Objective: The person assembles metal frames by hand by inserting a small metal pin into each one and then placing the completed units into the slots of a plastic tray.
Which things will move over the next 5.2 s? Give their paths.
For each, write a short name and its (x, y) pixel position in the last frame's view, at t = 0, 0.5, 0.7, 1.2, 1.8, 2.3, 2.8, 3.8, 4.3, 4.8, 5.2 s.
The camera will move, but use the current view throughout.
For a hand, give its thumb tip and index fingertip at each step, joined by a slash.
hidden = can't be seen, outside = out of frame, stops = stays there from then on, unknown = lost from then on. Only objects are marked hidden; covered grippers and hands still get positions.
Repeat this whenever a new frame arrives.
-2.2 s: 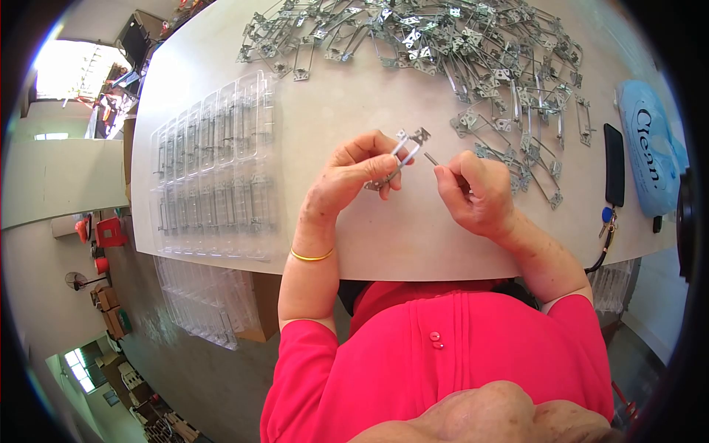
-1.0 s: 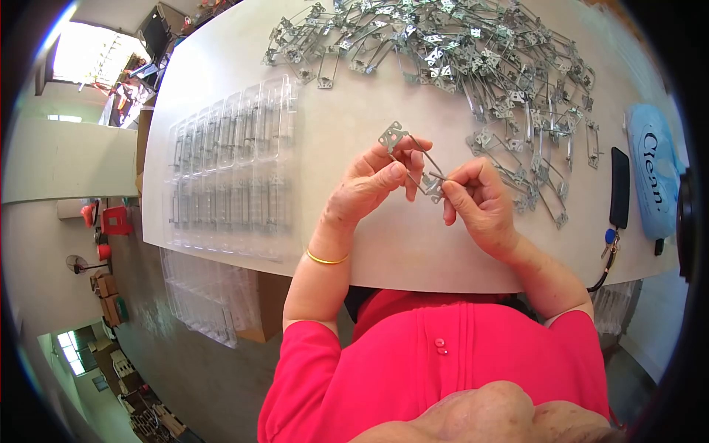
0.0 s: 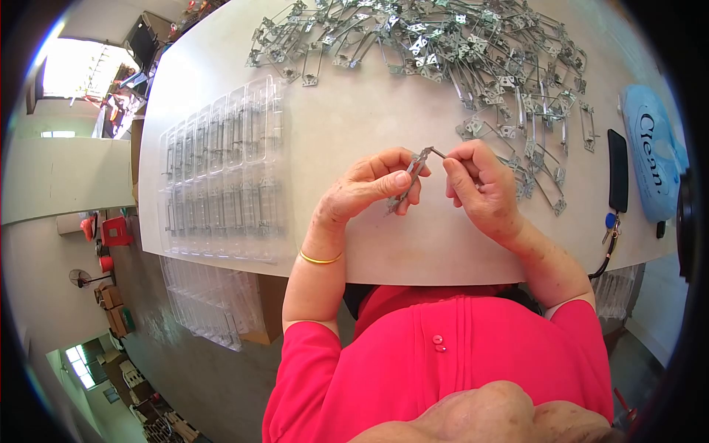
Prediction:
metal wire frame with end plates: (410, 179) (413, 185) (414, 190) (428, 207) (407, 193) (411, 192) (414, 201) (409, 189) (416, 189) (413, 174) (420, 187)
small metal pin: (440, 154) (433, 160) (435, 164) (459, 171) (440, 164) (430, 164) (434, 179) (441, 153) (430, 165) (432, 167) (447, 147)
left hand: (409, 173)/(425, 174) (418, 189)/(427, 181) (418, 190)/(426, 184) (423, 216)/(430, 212) (410, 181)/(423, 192) (420, 196)/(421, 185) (427, 205)/(423, 192) (408, 175)/(426, 186) (413, 185)/(429, 179) (417, 178)/(425, 169) (429, 192)/(427, 177)
right hand: (451, 166)/(453, 163) (452, 156)/(432, 163) (450, 157)/(433, 172) (458, 155)/(459, 158) (451, 176)/(459, 170) (446, 169)/(447, 185) (441, 174)/(438, 179) (464, 159)/(466, 155) (446, 177)/(453, 169) (448, 179)/(441, 178) (458, 158)/(454, 151)

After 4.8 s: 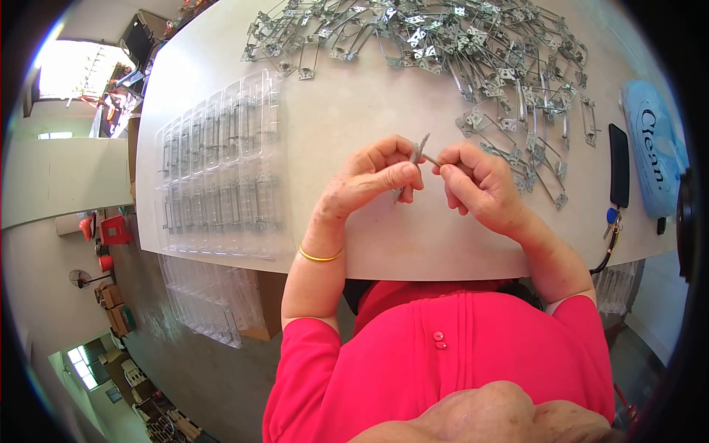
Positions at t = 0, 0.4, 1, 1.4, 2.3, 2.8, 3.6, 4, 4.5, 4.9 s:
metal wire frame with end plates: (412, 167) (419, 180) (424, 149) (401, 132) (390, 137) (381, 133) (230, 119) hidden hidden hidden
small metal pin: (432, 161) (447, 139) (454, 133) (445, 141) (400, 214) (401, 216) (402, 216) (403, 216) (402, 215) (402, 209)
left hand: (417, 172)/(424, 162) (429, 186)/(427, 170) (398, 148)/(404, 144) (385, 140)/(384, 138) (378, 137)/(373, 137) (367, 134)/(362, 136) (235, 120)/(234, 127) (247, 111)/(243, 119) (253, 116)/(248, 117) (283, 117)/(270, 124)
right hand: (449, 173)/(441, 171) (458, 151)/(454, 144) (458, 146)/(458, 138) (454, 150)/(450, 141) (417, 213)/(415, 210) (418, 215)/(416, 212) (419, 214)/(420, 211) stops

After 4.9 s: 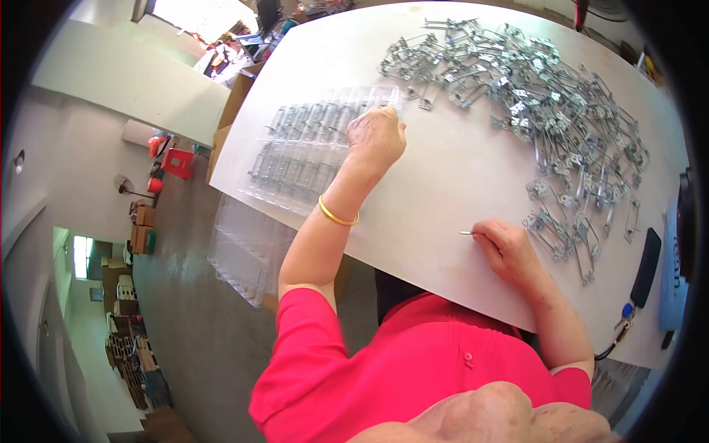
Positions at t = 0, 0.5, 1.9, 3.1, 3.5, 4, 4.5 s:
left hand: (404, 128)/(391, 130) (476, 204)/(474, 204) (466, 234)/(458, 221) (390, 264)/(389, 255) (238, 256)/(236, 250) (248, 263)/(246, 258) (249, 265)/(246, 265)

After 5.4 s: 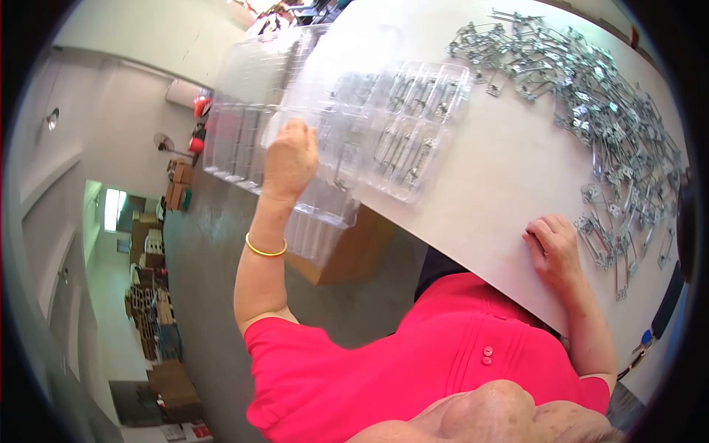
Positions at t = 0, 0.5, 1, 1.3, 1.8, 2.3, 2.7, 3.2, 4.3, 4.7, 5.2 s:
clear plastic slotted tray: (290, 120) (386, 100) (386, 107) (386, 108) (385, 110) (390, 110) (386, 106) (386, 108) (404, 105) stops
metal wire frame with end plates: (345, 167) (402, 158) (408, 154) (410, 157) (412, 153) (415, 153) (406, 156) (410, 155) (412, 144) (428, 135) (450, 160)
left hand: (315, 129)/(305, 132) (386, 116)/(374, 118) (385, 121)/(375, 125) (386, 123)/(374, 126) (391, 124)/(379, 126) (393, 123)/(383, 128) (389, 120)/(379, 125) (390, 124)/(378, 128) (401, 156)/(405, 150) (395, 142)/(413, 138) (414, 161)/(433, 158)

